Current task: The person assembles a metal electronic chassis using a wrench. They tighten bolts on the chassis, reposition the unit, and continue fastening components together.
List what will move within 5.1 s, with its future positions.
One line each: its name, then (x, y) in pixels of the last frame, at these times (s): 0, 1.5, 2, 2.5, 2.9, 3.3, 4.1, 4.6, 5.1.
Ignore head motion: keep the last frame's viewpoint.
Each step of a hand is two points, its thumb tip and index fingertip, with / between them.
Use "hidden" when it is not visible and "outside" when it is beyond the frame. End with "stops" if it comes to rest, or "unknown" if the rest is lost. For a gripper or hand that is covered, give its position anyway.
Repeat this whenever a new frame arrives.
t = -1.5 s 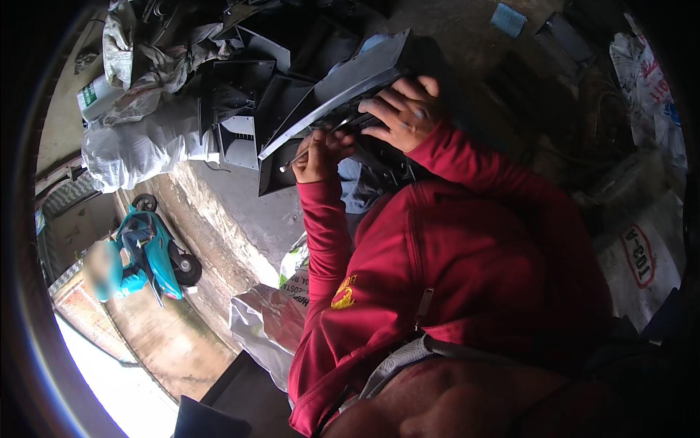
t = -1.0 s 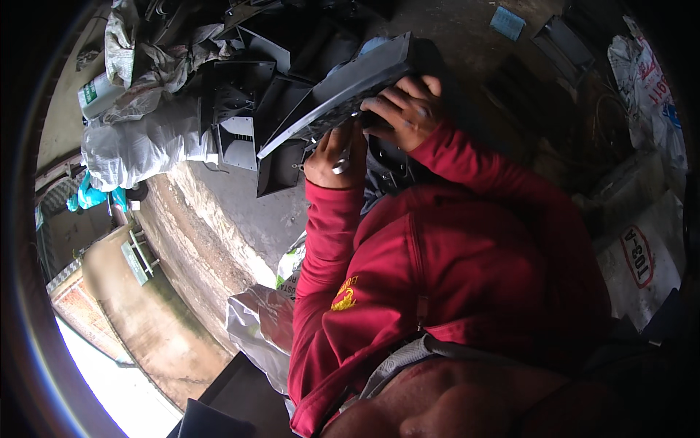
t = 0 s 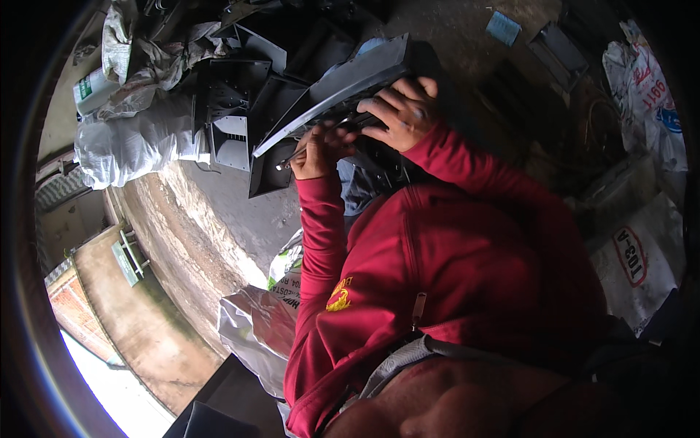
black metal chassis: (345, 106) (351, 103) (354, 104) (350, 116) (354, 104) stops
silver wrench: (299, 153) (297, 156) (311, 154) (264, 185) (326, 140) (353, 125) (363, 121) (347, 130) (358, 130)
left hand: (309, 126)/(329, 122) (316, 125)/(332, 123) (326, 126)/(341, 122) (250, 182)/(269, 180) (325, 139)/(322, 130) (356, 130)/(346, 113) (360, 136)/(352, 114) (350, 143)/(337, 116) (361, 142)/(344, 115)
right hand: (366, 128)/(364, 108) (371, 125)/(367, 95) (372, 125)/(366, 102) (372, 124)/(363, 105) (377, 128)/(365, 107) (373, 132)/(364, 110) (378, 143)/(364, 108) (372, 119)/(369, 103) (370, 120)/(362, 102)

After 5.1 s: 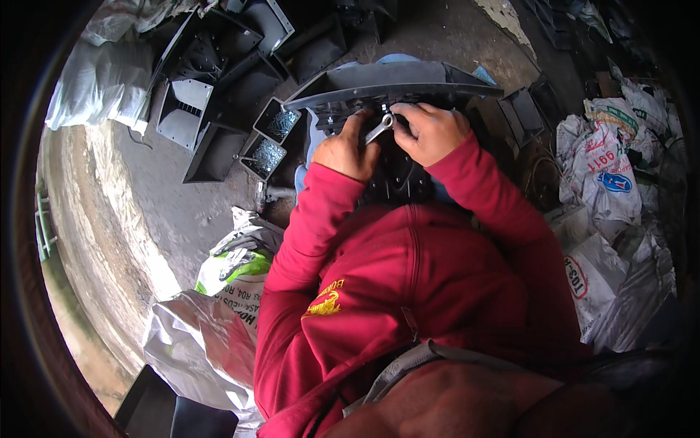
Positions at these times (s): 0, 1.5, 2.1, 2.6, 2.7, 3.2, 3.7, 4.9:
silver wrench: (375, 131) (357, 125) (347, 120) (369, 113) (370, 111) (379, 113) (358, 139) (377, 147)
left hand: (374, 144)/(364, 111) (368, 130)/(355, 111) (370, 126)/(367, 117) (372, 122)/(362, 105) (374, 120)/(363, 102) (378, 123)/(373, 101) (369, 139)/(375, 110) (381, 139)/(371, 112)
right hand: (398, 125)/(396, 105) (380, 130)/(375, 107) (384, 132)/(383, 118) (391, 140)/(392, 100) (390, 136)/(391, 100) (392, 131)/(399, 100) (388, 134)/(392, 100) (395, 134)/(398, 100)

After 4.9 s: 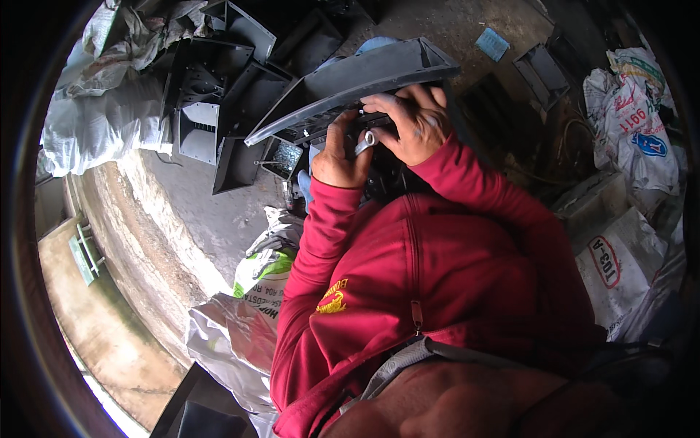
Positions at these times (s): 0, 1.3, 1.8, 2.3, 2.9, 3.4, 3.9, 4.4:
silver wrench: (362, 146) (371, 152) (369, 146) (353, 144) (355, 149) (352, 149) (264, 185) (317, 171)
left hand: (365, 136)/(349, 111) (376, 140)/(351, 112) (375, 138)/(352, 110) (365, 142)/(349, 110) (373, 141)/(356, 113) (368, 138)/(350, 112) (303, 153)/(298, 142) (346, 134)/(342, 129)
right hand: (377, 128)/(364, 97) (384, 131)/(363, 102) (381, 133)/(366, 100) (376, 131)/(360, 100) (378, 129)/(364, 98) (379, 128)/(374, 107) stops

